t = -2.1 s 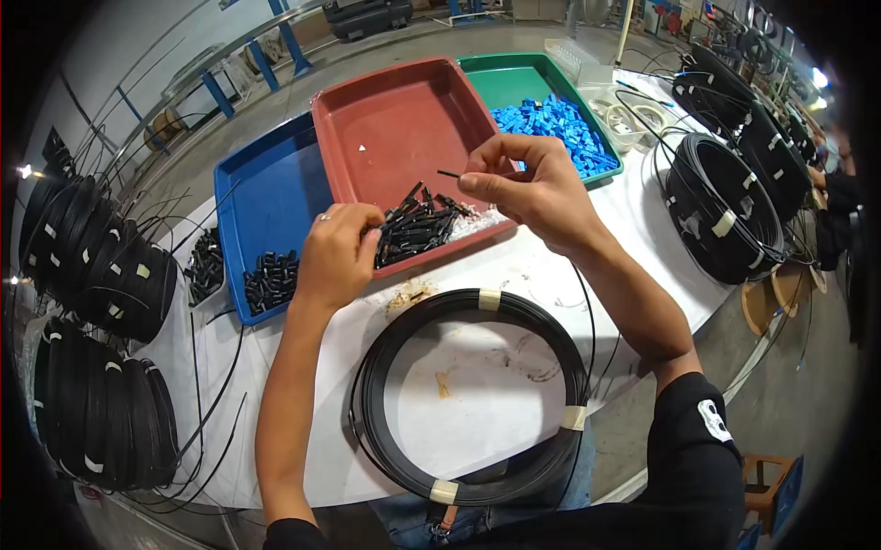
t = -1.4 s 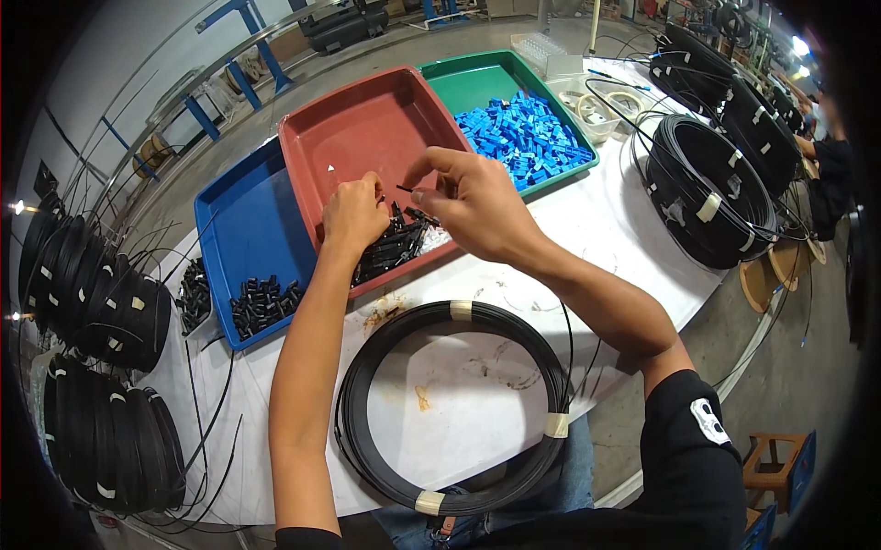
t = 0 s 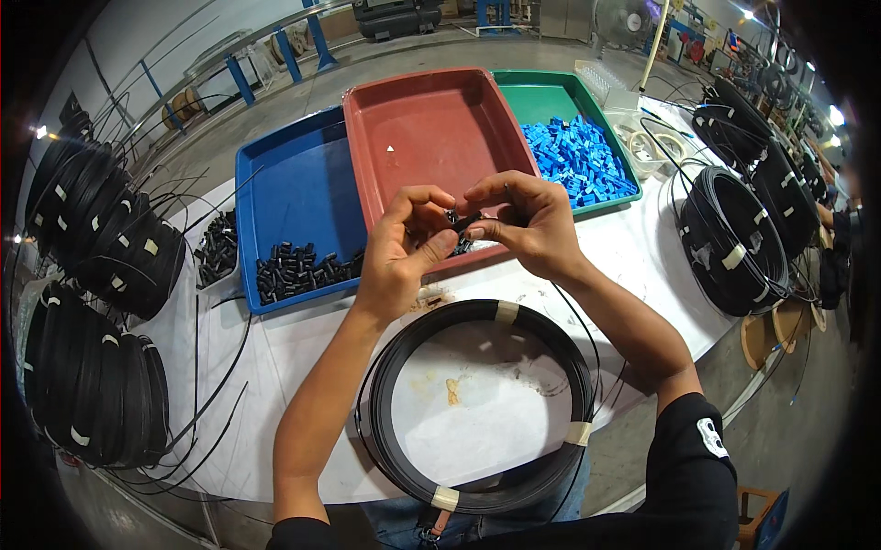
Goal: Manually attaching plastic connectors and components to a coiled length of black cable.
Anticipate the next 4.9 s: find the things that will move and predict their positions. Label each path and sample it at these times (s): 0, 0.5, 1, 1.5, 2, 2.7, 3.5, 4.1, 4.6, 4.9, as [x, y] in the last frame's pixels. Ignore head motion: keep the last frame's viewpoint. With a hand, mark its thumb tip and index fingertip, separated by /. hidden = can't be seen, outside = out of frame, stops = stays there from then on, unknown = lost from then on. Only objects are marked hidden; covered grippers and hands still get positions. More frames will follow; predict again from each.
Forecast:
black connector body: [458, 224] [465, 240] [458, 247] [420, 224] [429, 232] [438, 241] [414, 244] [410, 252] [436, 266] [435, 283]
black connector screw cap: hidden hidden hidden hidden hidden hidden hidden [492, 249] [514, 261] [512, 263]
left hand: [457, 235]/[449, 204] [472, 265]/[477, 219] [469, 258]/[454, 222] [422, 228]/[432, 204] [421, 240]/[439, 221] [425, 241]/[446, 225] [440, 248]/[420, 220] [436, 258]/[376, 238] [457, 286]/[392, 254] [463, 293]/[397, 271]
right hand: [468, 233]/[465, 197] [479, 247]/[486, 178] [477, 244]/[483, 182] [492, 199]/[490, 195] [477, 230]/[468, 217] [475, 244]/[469, 242] [479, 258]/[472, 238] [500, 261]/[509, 240] [487, 274]/[484, 253] [488, 283]/[482, 263]

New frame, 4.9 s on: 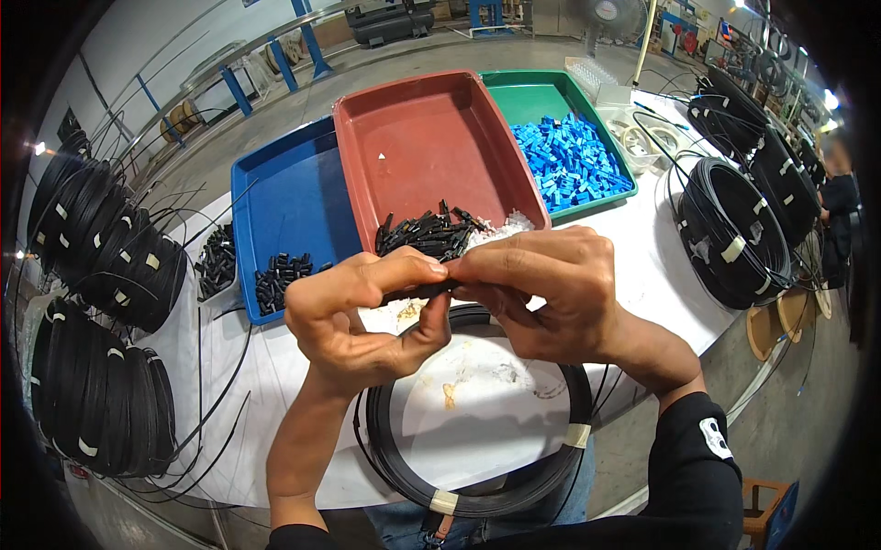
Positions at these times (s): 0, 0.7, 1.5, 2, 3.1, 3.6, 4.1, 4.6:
black connector body: [417, 290] [408, 280] [413, 285] [444, 284] [439, 297] [460, 312] [468, 325] [446, 302]
black connector screw cap: [496, 266] [491, 271] [458, 279] [466, 281] hidden [471, 310] [477, 326] hidden
left hand: [448, 298]/[376, 280] [426, 287]/[348, 281] [436, 284]/[348, 246] [493, 312]/[418, 239] [424, 318]/[401, 324] [447, 327]/[427, 326] [458, 343]/[433, 341] [434, 326]/[416, 348]
right hand: [471, 288]/[463, 269] [508, 293]/[486, 258] [471, 298]/[468, 281] [494, 274]/[488, 275] [477, 299]/[467, 287] [490, 315]/[486, 301] [491, 321]/[484, 308] [479, 297]/[468, 293]

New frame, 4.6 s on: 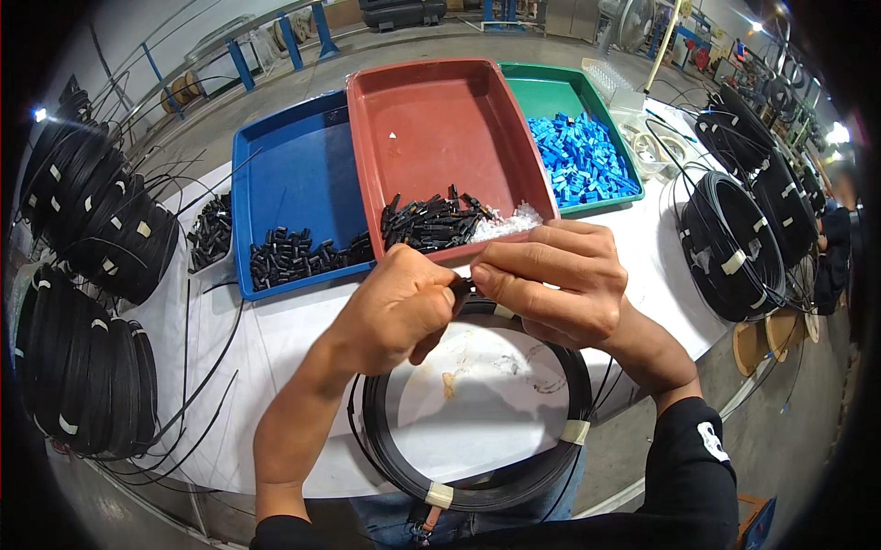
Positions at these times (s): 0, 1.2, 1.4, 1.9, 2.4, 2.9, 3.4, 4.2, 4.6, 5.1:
black connector body: [460, 286] [464, 296] [479, 304] [463, 290] [455, 289] [460, 288] [456, 281] [473, 197] [447, 199] [443, 194]
black connector screw cap: hidden [475, 296] [487, 304] [478, 291] [466, 286] [476, 288] [476, 278] [497, 198] hidden hidden
left hand: [445, 311]/[423, 333] [451, 318]/[424, 322] [457, 321]/[435, 320] [457, 311]/[433, 328] [447, 308]/[422, 307] [447, 306]/[424, 315] [447, 302]/[422, 318] [358, 173]/[383, 187] [428, 224]/[409, 172] [407, 235]/[390, 161]
right hand: [494, 283]/[485, 278] [500, 284]/[481, 276] [495, 301]/[481, 285] [498, 274]/[486, 260] [484, 289]/[468, 274] [495, 279]/[481, 266] [489, 284]/[475, 270] [509, 208]/[505, 195] [509, 213]/[463, 198] [493, 213]/[455, 199]

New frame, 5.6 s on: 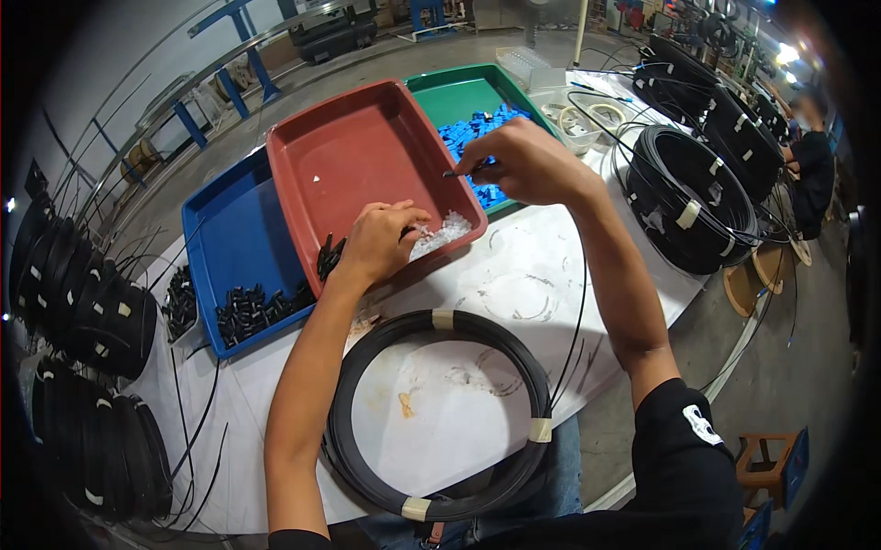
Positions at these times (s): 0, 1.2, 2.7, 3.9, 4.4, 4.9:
coiled black cable: [438, 415] [441, 411] [420, 417] stops
black connector body: [458, 173] [431, 201] [374, 223] [372, 239] [378, 227] [380, 233]
small white plastic cap: hidden hidden [358, 223] [351, 242] hidden hidden
left hand: [418, 233]/[423, 222] [428, 230]/[432, 227] [356, 242]/[348, 233] [350, 249]/[341, 251] [343, 234]/[310, 186] [352, 234]/[316, 190]
right hand: [480, 175]/[466, 169] [464, 208]/[447, 200] [406, 228]/[385, 217] [401, 245]/[381, 234] [406, 235]/[384, 227] [403, 238]/[383, 226]

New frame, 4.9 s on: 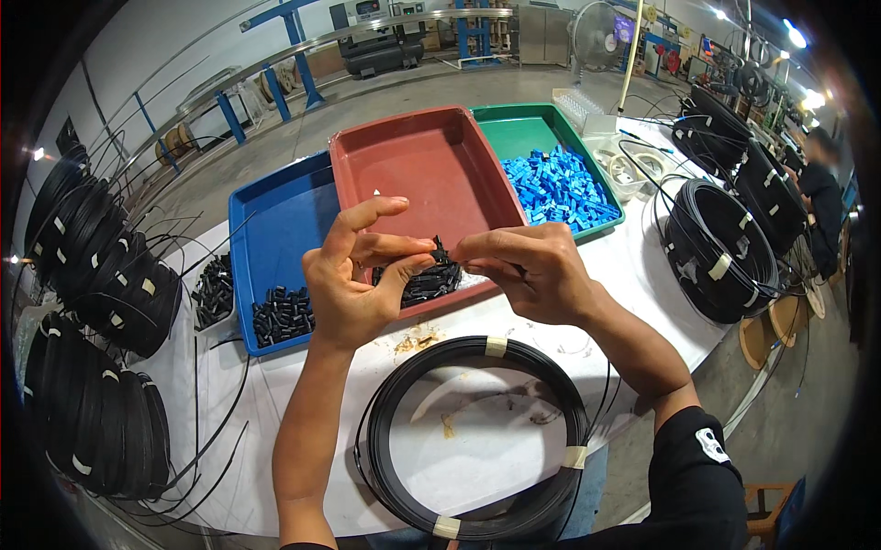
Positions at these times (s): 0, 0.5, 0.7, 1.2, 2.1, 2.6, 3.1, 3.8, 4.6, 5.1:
coiled black cable: [476, 437] [483, 436] [481, 436] [489, 437] [523, 431] [485, 438] [475, 443] stops
black connector body: [454, 257] [432, 272] hidden hidden [593, 167] [508, 181] [458, 238] [455, 247] [470, 253] [465, 277]
small white plastic cap: hidden hidden hidden hidden hidden [489, 173] [435, 239] [433, 246] hidden hidden
blue connector housing: hidden hidden hidden hidden hidden [434, 193] [416, 234] [410, 243] [442, 257] [441, 290]
left hand: [426, 254]/[400, 205] [417, 270]/[396, 223] [425, 272]/[411, 232] [476, 223]/[474, 183] [524, 176]/[520, 152] [440, 202]/[410, 160] [425, 244]/[379, 197] [421, 255]/[373, 202] [444, 263]/[413, 218] [435, 303]/[406, 297]
right hand: [474, 265]/[460, 251] [474, 292]/[447, 272] [474, 291]/[442, 278] [515, 247]/[500, 232] [590, 187]/[598, 156] [510, 190]/[513, 172] [477, 247]/[482, 229] [473, 258]/[484, 241] [481, 260]/[481, 243] [493, 267]/[487, 264]

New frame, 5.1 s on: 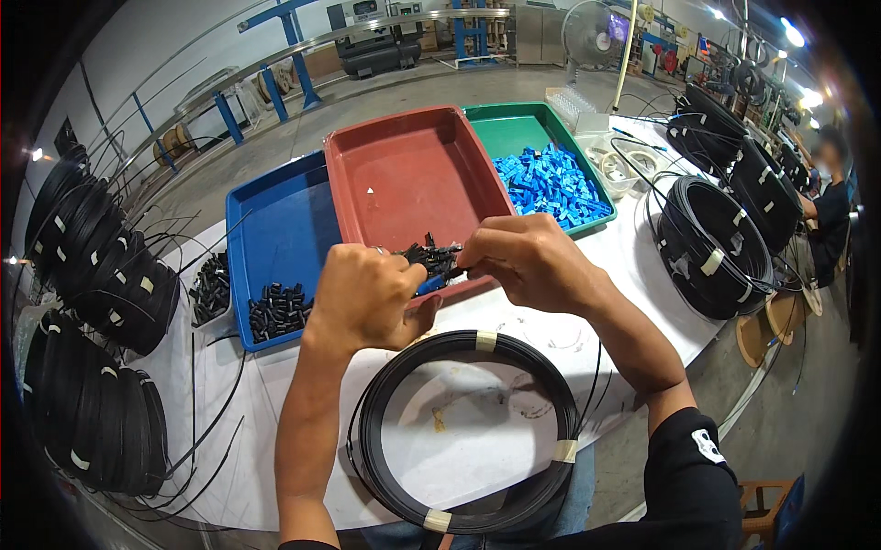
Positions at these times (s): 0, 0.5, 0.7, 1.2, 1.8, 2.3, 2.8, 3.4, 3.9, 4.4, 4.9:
coiled black cable: [467, 432] [467, 430] [466, 430] [466, 429] [464, 436] [464, 431] [466, 429] [471, 404] [467, 425] stops
black connector body: [454, 272] [466, 287] [467, 292] [458, 274] [449, 256] [493, 250] stops
blue connector housing: [431, 285] [453, 299] [453, 305] [456, 302] [436, 262] [481, 253] stops
left hand: [425, 297]/[397, 292] [450, 307]/[424, 317] [452, 314]/[426, 322] [456, 306]/[429, 319] [392, 289]/[366, 280] [385, 429]/[360, 386] [370, 426]/[351, 392] outside outside/[361, 546] [322, 539]/[310, 541] [303, 527]/[290, 523]
right hand: [481, 262]/[475, 259] [494, 279]/[489, 274] [495, 285]/[491, 282] [496, 286]/[495, 282] [464, 260]/[441, 255] [551, 244]/[551, 200] [591, 403]/[613, 362] [602, 348]/[620, 316] [595, 352]/[616, 321] [591, 377]/[593, 350] [538, 498]/[512, 484]

